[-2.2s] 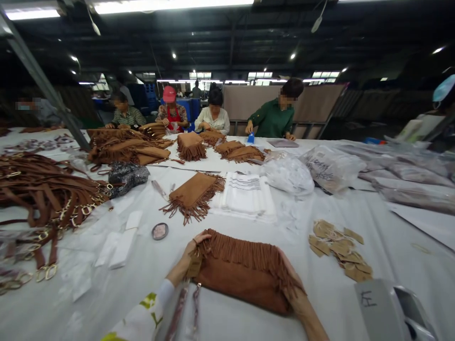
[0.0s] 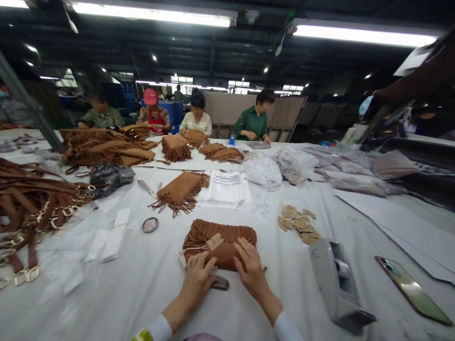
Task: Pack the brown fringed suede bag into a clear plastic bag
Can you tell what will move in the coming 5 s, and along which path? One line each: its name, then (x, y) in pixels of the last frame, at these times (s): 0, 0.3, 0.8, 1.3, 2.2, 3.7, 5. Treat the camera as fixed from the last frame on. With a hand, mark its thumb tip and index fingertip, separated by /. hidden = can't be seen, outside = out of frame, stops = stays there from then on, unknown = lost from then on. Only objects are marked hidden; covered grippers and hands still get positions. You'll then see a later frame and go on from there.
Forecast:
brown fringed suede bag with tag: (220, 245) (222, 246) (221, 246) (209, 268) (210, 264) (207, 268) hidden
left hand: (211, 273)/(215, 259) (198, 282)/(196, 250) (201, 267)/(198, 247) (182, 309)/(185, 288) (192, 299)/(198, 294) (191, 292)/(205, 286) unknown
right hand: (238, 257)/(236, 243) (252, 255)/(257, 245) (248, 251)/(252, 237) (241, 269)/(246, 250) (216, 282)/(210, 279) (220, 300)/(223, 272) unknown

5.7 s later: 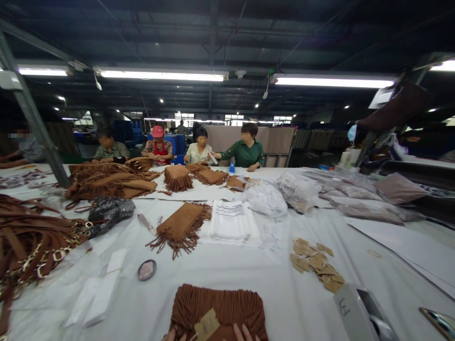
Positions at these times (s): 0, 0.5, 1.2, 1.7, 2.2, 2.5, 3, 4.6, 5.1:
brown fringed suede bag with tag: (218, 317) (217, 322) (217, 324) (217, 325) (217, 332) (217, 323) (216, 327) (216, 330) (215, 333)

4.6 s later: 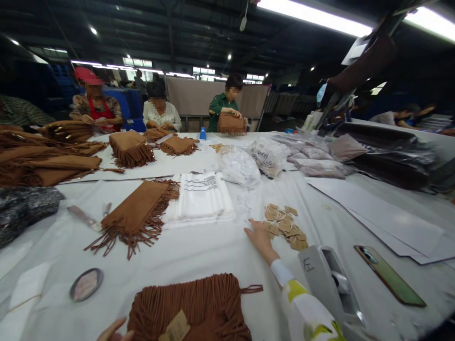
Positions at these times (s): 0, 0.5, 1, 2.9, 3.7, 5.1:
brown fringed suede bag with tag: (191, 317) (188, 332) (190, 328) stops
clear plastic bag with printed text: (201, 196) (201, 196) (201, 196) (207, 194) (203, 196) (193, 249)
small translucent tissue sheet: (248, 217) (250, 226) outside hidden hidden outside
right hand: (248, 225)/(248, 224) (254, 228)/(252, 236) outside unknown

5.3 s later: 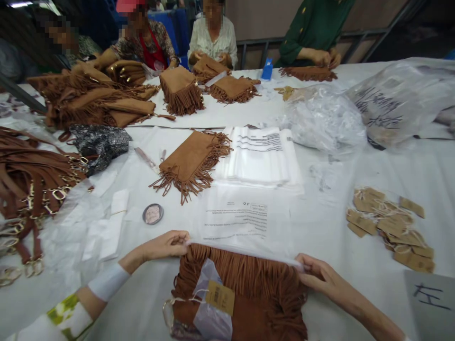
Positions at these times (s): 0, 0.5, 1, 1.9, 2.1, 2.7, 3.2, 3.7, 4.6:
brown fringed suede bag with tag: (240, 298) (240, 298) (236, 305) (234, 306) (234, 299) (232, 299) (233, 301) (236, 302) (244, 307)
clear plastic bag with printed text: (242, 222) (241, 242) (231, 242) (233, 263) (232, 263) (229, 262) (233, 264) (236, 266) (241, 267)
left hand: (189, 251)/(185, 249) (174, 270)/(177, 275) (174, 271)/(180, 274) (173, 295)/(170, 300) (174, 303)/(174, 297) (168, 329)/(179, 304) (170, 327)/(182, 295) (171, 325)/(183, 291) (182, 321)/(191, 286)
right hand: (296, 271)/(302, 277) (297, 299)/(301, 307) (304, 298)/(298, 298) (309, 327)/(310, 333) (315, 340)/outside outside/(302, 336) outside outside/(304, 332) outside

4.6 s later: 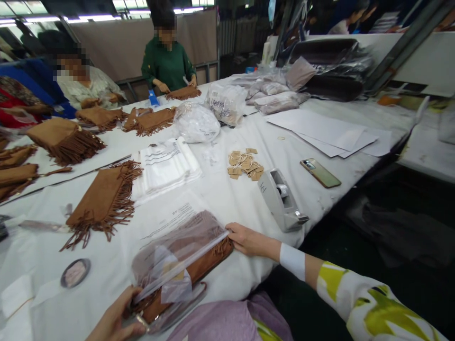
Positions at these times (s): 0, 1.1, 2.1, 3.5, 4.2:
brown fringed suede bag with tag: (181, 263) (182, 252) (175, 253) (180, 265) (162, 234)
clear plastic bag with printed text: (174, 242) (178, 237) (174, 246) (178, 261) (165, 238)
small translucent tissue sheet: (172, 275) (172, 275) (172, 275) (162, 281) (152, 245)
left hand: (142, 320)/(144, 291) (150, 332)/(142, 295) (144, 313)/(139, 303) (139, 299)/(131, 311) (127, 275)/(130, 272)
right hand: (233, 242)/(228, 244) (224, 249)/(222, 243) (218, 253)/(216, 248) unknown

